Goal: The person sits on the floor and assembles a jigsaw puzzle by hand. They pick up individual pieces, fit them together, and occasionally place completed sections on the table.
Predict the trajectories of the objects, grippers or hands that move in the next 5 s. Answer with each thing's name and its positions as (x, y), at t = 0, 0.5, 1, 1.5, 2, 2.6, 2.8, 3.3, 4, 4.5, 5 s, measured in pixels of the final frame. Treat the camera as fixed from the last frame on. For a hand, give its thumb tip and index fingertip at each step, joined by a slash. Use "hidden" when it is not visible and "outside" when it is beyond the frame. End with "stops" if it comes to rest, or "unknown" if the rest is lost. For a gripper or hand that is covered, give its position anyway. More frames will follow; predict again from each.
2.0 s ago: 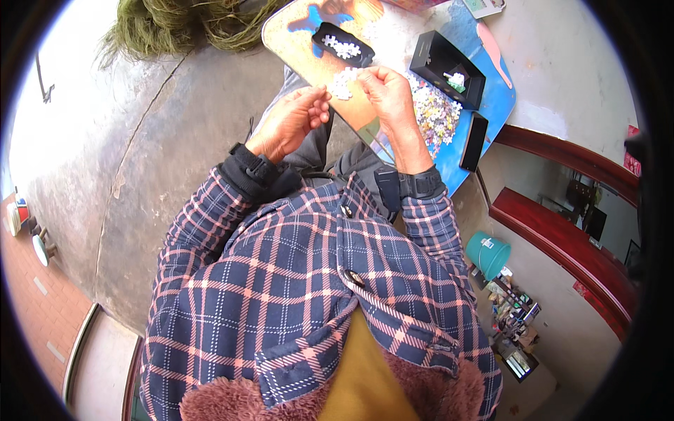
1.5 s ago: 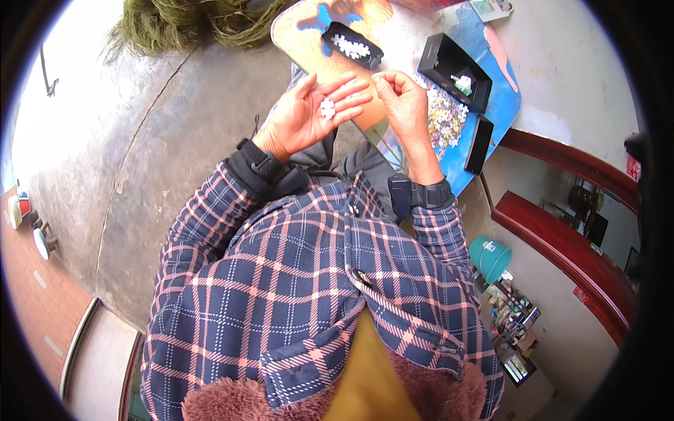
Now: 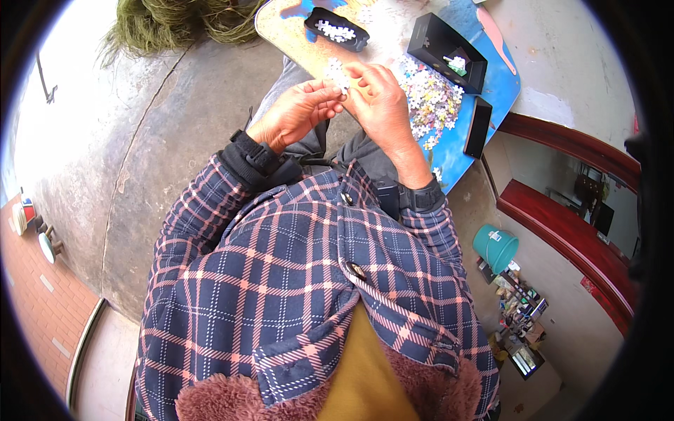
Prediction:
handful of puzzle pieces: hidden hidden hidden hidden hidden hidden hidden hidden (425, 95) (450, 101) (360, 100)
white jigsaw piece: (344, 92) (342, 86) (341, 85) (355, 67) (350, 42) (371, 64) (382, 36) hidden hidden hidden hidden
left hand: (334, 86)/(341, 89) (330, 81)/(336, 85) (329, 80)/(333, 85) (319, 76)/(322, 83) (315, 73)/(317, 81) (328, 81)/(330, 89) (324, 81)/(325, 89) (317, 81)/(319, 88) (356, 94)/(353, 102) (378, 87)/(386, 107) (363, 74)/(380, 84)
right hand: (353, 89)/(352, 74) (347, 89)/(348, 90) (341, 95)/(347, 81) (356, 74)/(359, 63) (350, 51)/(352, 41) (374, 56)/(372, 55) (388, 28)/(386, 26) (394, 34)/(393, 29) (416, 97)/(425, 88) (437, 94)/(439, 89) (390, 94)/(386, 72)

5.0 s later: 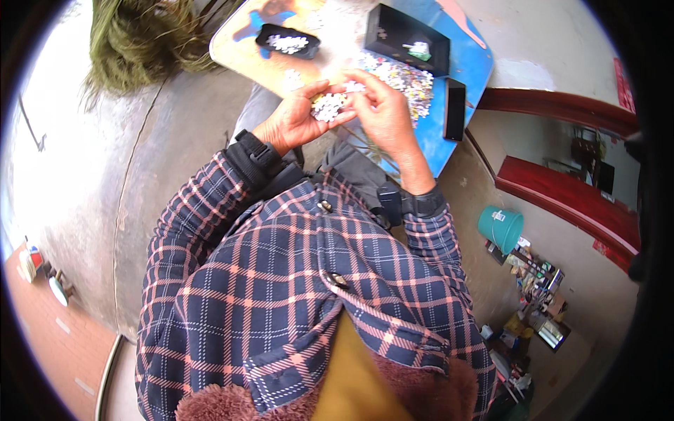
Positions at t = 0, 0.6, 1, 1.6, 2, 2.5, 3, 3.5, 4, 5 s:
handful of puzzle pieces: (327, 106) (314, 118) (306, 115) (293, 109) (285, 106) (288, 107) (293, 118) (301, 125) (292, 115) (296, 118)
white jigsaw piece: (353, 87) (343, 96) (337, 96) (326, 95) (312, 45) hidden hidden hidden hidden hidden
white jigsaw piece: hidden hidden hidden hidden hidden hidden (317, 95) (320, 102) (337, 25) hidden
left hand: (326, 80)/(345, 87) (329, 97)/(335, 104) (328, 101)/(328, 109) (315, 97)/(317, 104) (275, 79)/(307, 80) (277, 80)/(311, 77) (302, 95)/(311, 99) (313, 107)/(319, 112) (291, 92)/(314, 95) (282, 85)/(315, 89)
right hand: (355, 95)/(347, 73) (351, 91)/(348, 89) (344, 90)/(342, 88) (334, 91)/(335, 97) (314, 45)/(315, 52) (318, 100)/(316, 91) (327, 93)/(326, 95) (322, 90)/(320, 90) (340, 20)/(338, 23) (315, 107)/(299, 99)

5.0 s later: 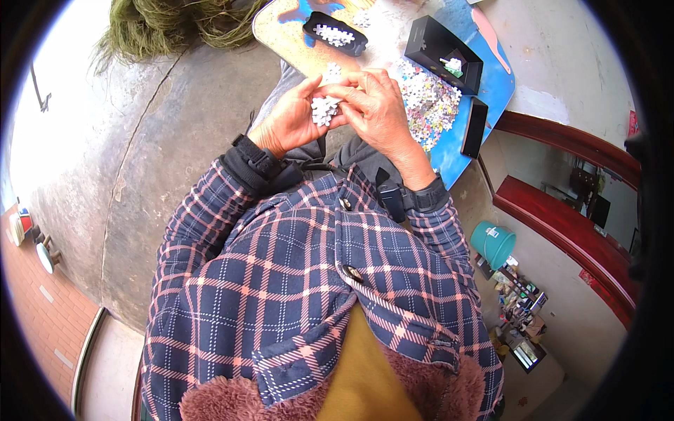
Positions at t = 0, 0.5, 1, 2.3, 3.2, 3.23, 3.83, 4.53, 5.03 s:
handful of puzzle pieces: (324, 109) (324, 110) (319, 103) (289, 94) (298, 101) (299, 101) (305, 106) (319, 103) (320, 111)
white jigsaw piece: hidden (353, 91) (350, 94) (366, 89) (333, 88) (332, 88) (343, 80) hidden hidden
left hand: (315, 74)/(348, 84) (334, 83)/(345, 86) (331, 82)/(331, 88) (296, 70)/(298, 77) (321, 85)/(319, 95) (321, 85)/(319, 94) (303, 73)/(328, 82) (307, 70)/(343, 75) (331, 88)/(338, 90)
right hand: (346, 102)/(332, 91) (358, 92)/(357, 96) (358, 92)/(355, 99) (367, 89)/(368, 95) (341, 87)/(339, 93) (340, 87)/(338, 93) (347, 76)/(347, 78) (322, 102)/(327, 92) (341, 97)/(343, 101)

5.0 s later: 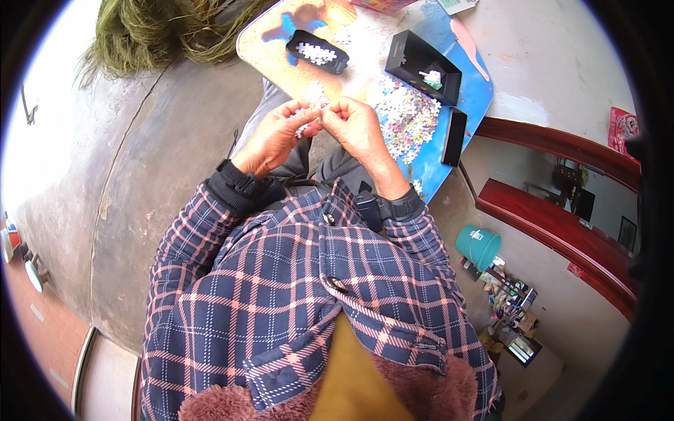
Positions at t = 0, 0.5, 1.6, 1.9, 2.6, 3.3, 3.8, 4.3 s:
handful of puzzle pieces: (302, 128) (295, 123) (299, 124) (299, 126) (293, 126) (286, 127) stops
white jigsaw piece: hidden hidden (319, 108) (320, 110) (312, 118) (310, 128) (312, 127) (309, 122)
left hand: (312, 106)/(319, 107) (301, 99)/(305, 107) (310, 104)/(313, 110) (312, 107)/(313, 113) (310, 114)/(311, 117) (308, 127)/(311, 123) (309, 125)/(311, 121) (306, 122)/(307, 119)
right hand: (322, 113)/(324, 117) (328, 110)/(328, 113) (330, 108)/(331, 105) (325, 109)/(326, 110) (327, 94)/(329, 93) (398, 63)/(403, 63) (402, 62)/(402, 55) (408, 56)/(410, 53)

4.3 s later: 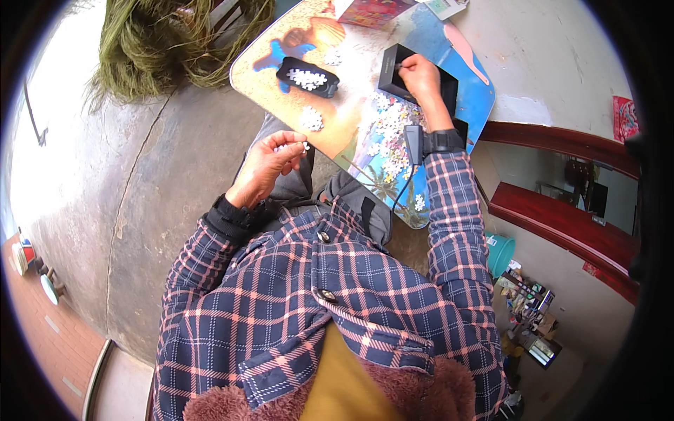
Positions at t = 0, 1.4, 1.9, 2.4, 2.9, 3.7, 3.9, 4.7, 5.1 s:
small cluster of white puzzle pieces: (311, 119) (311, 119) (311, 119) (313, 119) (319, 124) (342, 111) (409, 70) (402, 73) (402, 73)
pale jigsaw piece: (398, 66) (344, 59) hidden hidden hidden hidden hidden hidden hidden
left hand: (302, 146)/(304, 142) (298, 158)/(302, 156) (297, 156)/(302, 154) unknown
right hand: (401, 68)/(403, 65) (347, 57)/(347, 53) (354, 79)/(355, 78) (319, 127)/(317, 110) (319, 126)/(322, 115) (333, 112)/(339, 107) (398, 72)/(404, 69) (311, 126)/(319, 119) (311, 125)/(317, 122)

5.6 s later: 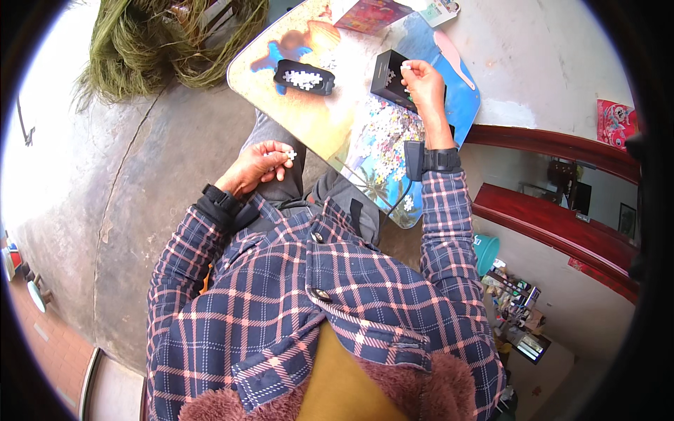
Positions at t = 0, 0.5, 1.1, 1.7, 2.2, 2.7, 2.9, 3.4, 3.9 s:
white jigsaw piece: (291, 155) (293, 156) (294, 156) (293, 155) (293, 155) (292, 155) (291, 155) (286, 153) (276, 149)
white jigsaw piece: hidden hidden hidden (338, 62) (337, 62) (344, 58) (364, 69) (412, 154) (414, 180)
right hand: (401, 69)/(403, 67) (333, 68)/(341, 58) (335, 68)/(338, 54) (337, 67)/(333, 57) (335, 69)/(334, 58) (337, 64)/(340, 55) (357, 73)/(364, 65) (408, 157)/(415, 151) (414, 186)/(420, 180)

